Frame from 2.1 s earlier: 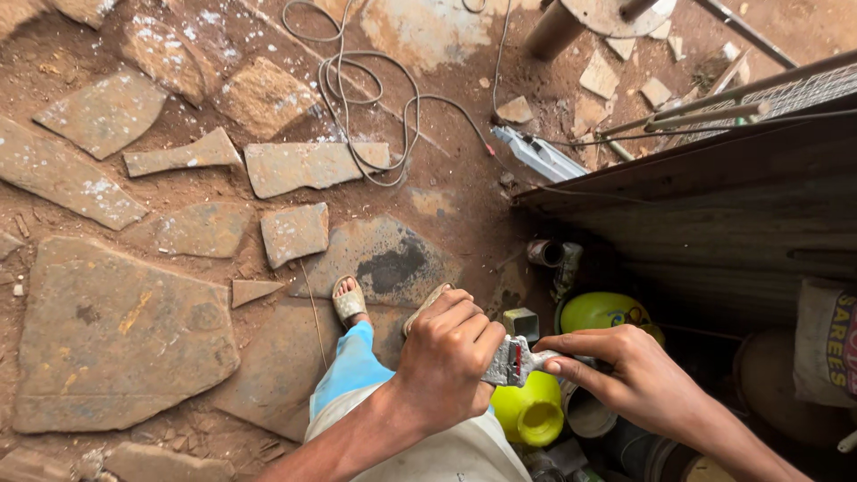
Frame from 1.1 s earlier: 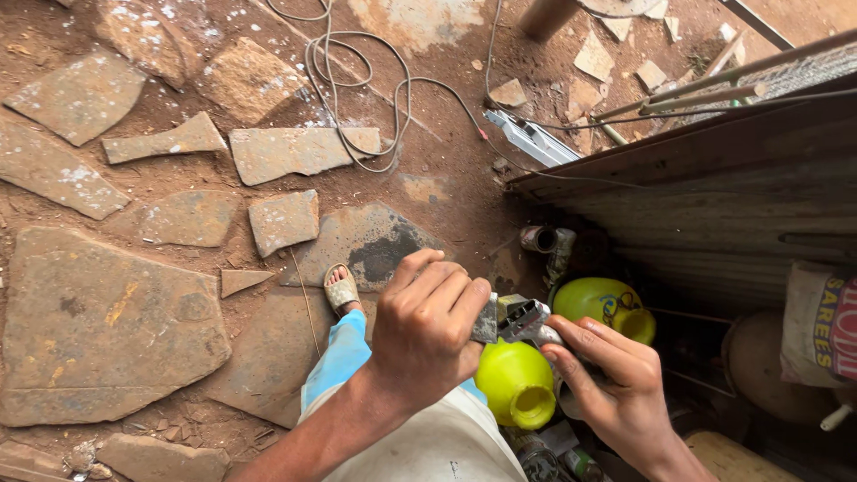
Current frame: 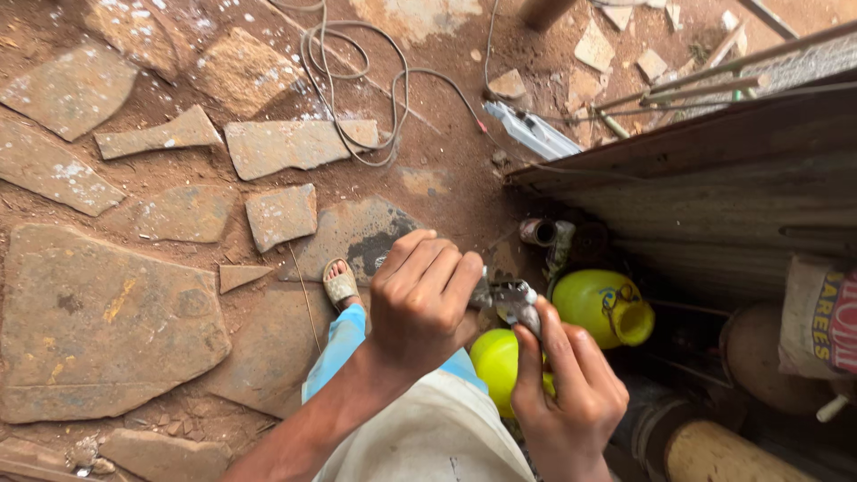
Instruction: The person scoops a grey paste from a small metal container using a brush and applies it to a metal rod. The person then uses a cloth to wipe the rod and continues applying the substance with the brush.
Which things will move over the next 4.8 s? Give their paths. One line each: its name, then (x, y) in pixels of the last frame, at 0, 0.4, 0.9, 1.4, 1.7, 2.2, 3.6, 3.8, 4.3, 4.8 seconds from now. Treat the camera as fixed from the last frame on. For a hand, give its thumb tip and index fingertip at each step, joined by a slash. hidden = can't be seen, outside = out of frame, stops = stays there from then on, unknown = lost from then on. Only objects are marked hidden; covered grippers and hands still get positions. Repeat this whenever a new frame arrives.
paintbrush bristle head with metal ferrule: (475, 292) (465, 291) (461, 284) (481, 271) (472, 269) (477, 268) (479, 263) stops
paint-stained paintbrush handle: (524, 308) (512, 302) (508, 291) (519, 283) (515, 284) (515, 288) (519, 281) (518, 279) (515, 277) (510, 274)
left hand: (473, 288)/(470, 261) (470, 277)/(468, 257) (479, 272)/(472, 261) (467, 260)/(477, 229) (466, 251)/(462, 252) (474, 246)/(468, 252) (465, 256)/(470, 244) (455, 260)/(466, 248) (465, 245)/(466, 246) (471, 237)/(462, 244)
right hand: (524, 327)/(542, 299) (515, 315)/(528, 288) (513, 305)/(523, 278) (518, 306)/(525, 286) (514, 303)/(524, 280) (514, 303)/(524, 278) (518, 302)/(521, 271) (520, 300)/(522, 272) (512, 296)/(518, 267) (506, 289)/(516, 269)

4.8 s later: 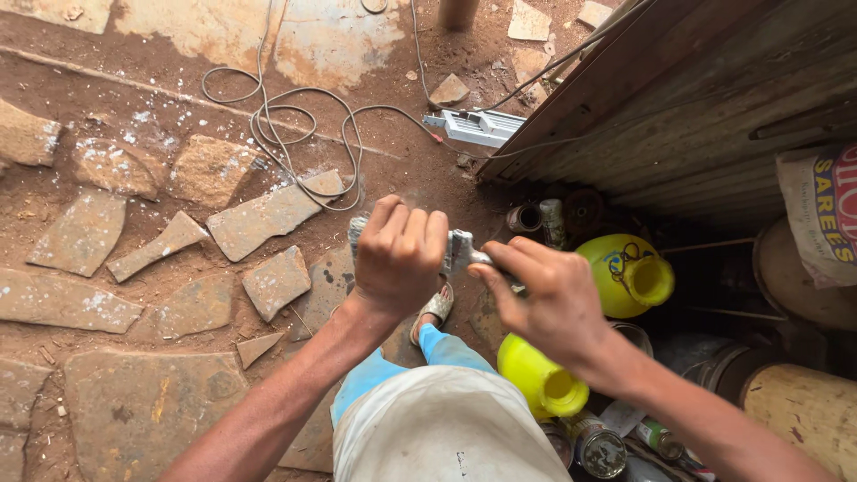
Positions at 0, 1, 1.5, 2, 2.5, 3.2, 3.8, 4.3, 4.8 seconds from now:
paintbrush bristle head with metal ferrule: (443, 250) (443, 232) (437, 225) (464, 252) (484, 260) (480, 249) (475, 245) stops
paint-stained paintbrush handle: (478, 257) (480, 239) (554, 231) (530, 271) (530, 265) (525, 249) (517, 243) stops
left hand: (434, 229)/(425, 238) (432, 228)/(430, 223) (444, 210)/(434, 204) (481, 230)/(468, 234) (489, 253)/(485, 233) (464, 255)/(463, 240) (460, 258)/(458, 238) (456, 232)/(456, 232) (487, 236)/(464, 228)
right hand: (477, 272)/(484, 251) (476, 255)/(484, 231) (548, 259)/(571, 222) (556, 300)/(534, 245) (554, 282)/(525, 245) (539, 260)/(519, 235) (540, 255)/(511, 229) (528, 254)/(507, 230) (535, 250)/(518, 226)

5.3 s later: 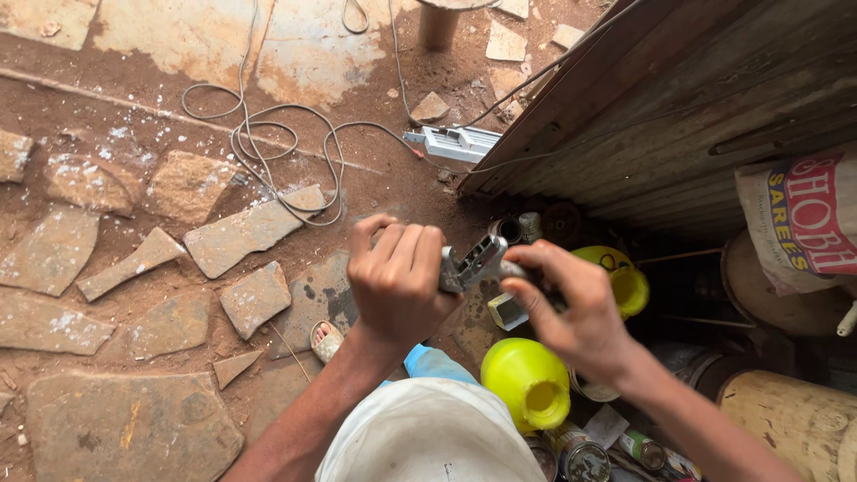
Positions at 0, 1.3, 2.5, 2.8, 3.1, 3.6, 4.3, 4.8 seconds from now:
paintbrush bristle head with metal ferrule: (446, 270) (430, 256) (426, 268) (434, 263) (428, 266) (453, 285) (460, 280) (461, 273)
paint-stained paintbrush handle: (498, 262) (477, 257) (463, 274) (474, 268) (528, 264) (501, 290) (502, 279) (497, 275)
left hand: (461, 250)/(432, 258) (441, 238)/(421, 242) (458, 246)/(417, 254) (450, 251)/(426, 246) (433, 248)/(428, 239) (462, 283)/(452, 268) (440, 295)/(444, 266) (443, 286)/(441, 266)
right hand: (503, 288)/(509, 263) (466, 278)/(478, 268) (462, 290)/(473, 273) (476, 288)/(488, 266) (530, 290)/(527, 266) (516, 304)/(498, 276) (517, 284)/(497, 271) (507, 281)/(490, 265)

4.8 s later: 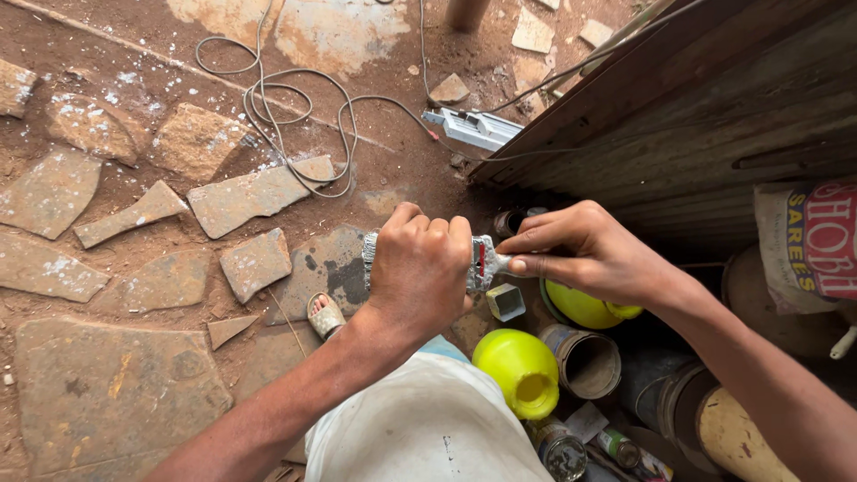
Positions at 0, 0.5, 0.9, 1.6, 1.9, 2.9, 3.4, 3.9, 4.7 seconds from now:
paintbrush bristle head with metal ferrule: (467, 262) (463, 259) (452, 258) (348, 246) (348, 246) (322, 261) (330, 258) (331, 261) (329, 242)
paint-stained paintbrush handle: (503, 264) (496, 259) (485, 259) (495, 284) (492, 275) (496, 282) (487, 272) (480, 272) (474, 257)
left hand: (449, 275)/(447, 255) (444, 266)/(446, 252) (444, 249)/(439, 247) (456, 246)/(443, 257) (448, 240)/(439, 252) (418, 300)/(423, 270) (430, 249)/(425, 257) (433, 246)/(424, 256) (428, 230)/(421, 240)
right hand: (514, 270)/(497, 254) (505, 272)/(491, 254) (507, 279)/(485, 255) (509, 309)/(498, 274) (510, 299)/(496, 267) (509, 295)/(489, 268) (508, 292)/(486, 259) (504, 289)/(479, 259) (498, 277)/(475, 246)

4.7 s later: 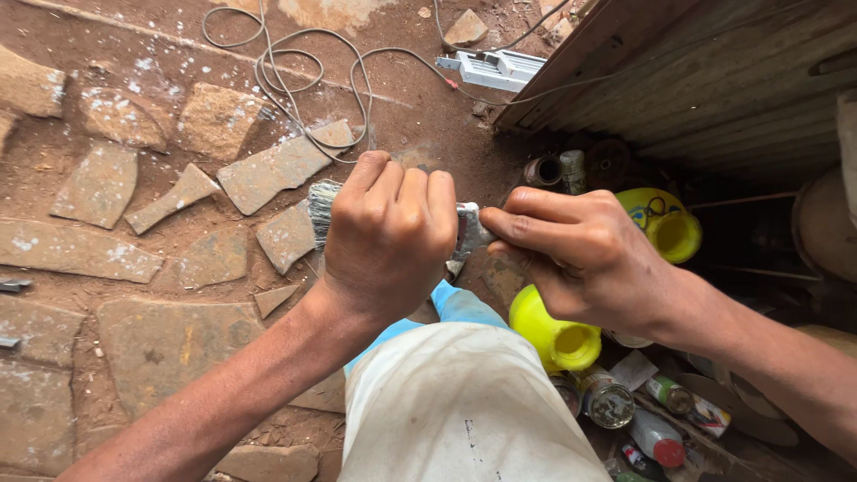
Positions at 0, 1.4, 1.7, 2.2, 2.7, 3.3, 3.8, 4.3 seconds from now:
paintbrush bristle head with metal ferrule: (325, 212) (450, 244) (465, 236) (453, 218) (441, 218) (429, 190) (451, 214) (395, 205)
paint-stained paintbrush handle: (478, 232) (513, 248) (519, 251) (492, 218) (464, 220) (449, 195) (476, 222) (537, 256)
left hand: (431, 202)/(422, 213) (460, 224)/(442, 219) (468, 200)/(445, 203) (480, 203)/(434, 204) (441, 200)/(425, 203) (427, 166)/(414, 170) (481, 203)/(443, 195) (403, 198)/(393, 186)
right hand: (504, 254)/(479, 219) (523, 280)/(528, 230) (513, 276)/(526, 239) (492, 247)/(496, 212) (462, 244)/(466, 215) (448, 221)/(455, 186) (480, 253)/(488, 213) (543, 288)/(558, 248)

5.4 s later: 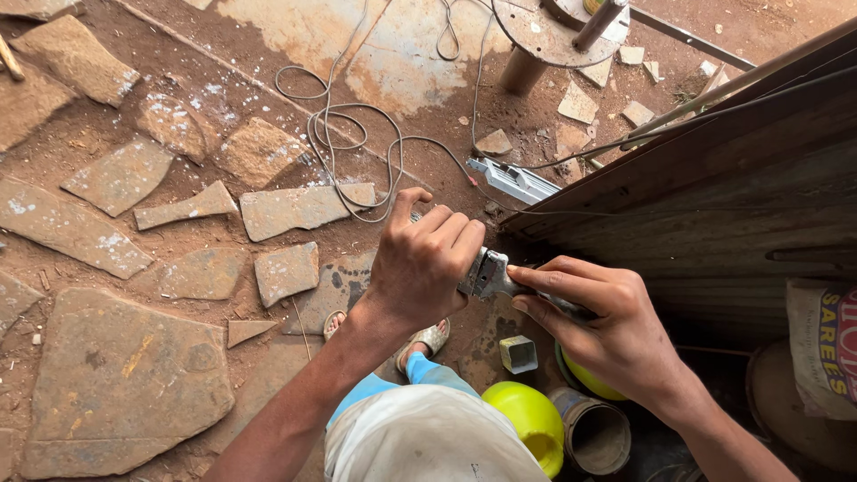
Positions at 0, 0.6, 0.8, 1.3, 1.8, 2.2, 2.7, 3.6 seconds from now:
paintbrush bristle head with metal ferrule: (470, 270) (472, 271) (456, 271) (483, 404) (515, 390) (451, 300) (486, 305) (487, 294)
paint-stained paintbrush handle: (512, 280) (515, 279) (547, 293) (555, 306) (533, 278) (566, 299) (534, 311) (533, 297)
left hand: (460, 258)/(464, 248) (473, 268)/(463, 249) (457, 258)/(453, 246) (511, 352)/(516, 317) (525, 355)/(505, 281) (452, 298)/(453, 236) (472, 269)/(468, 258) (462, 279)/(462, 265)
right hand: (521, 309)/(509, 273) (533, 306)/(524, 273) (554, 320)/(557, 284) (568, 321)/(585, 287) (557, 295)/(562, 275) (588, 326)/(584, 287) (565, 334)/(536, 294) (552, 315)/(528, 284)

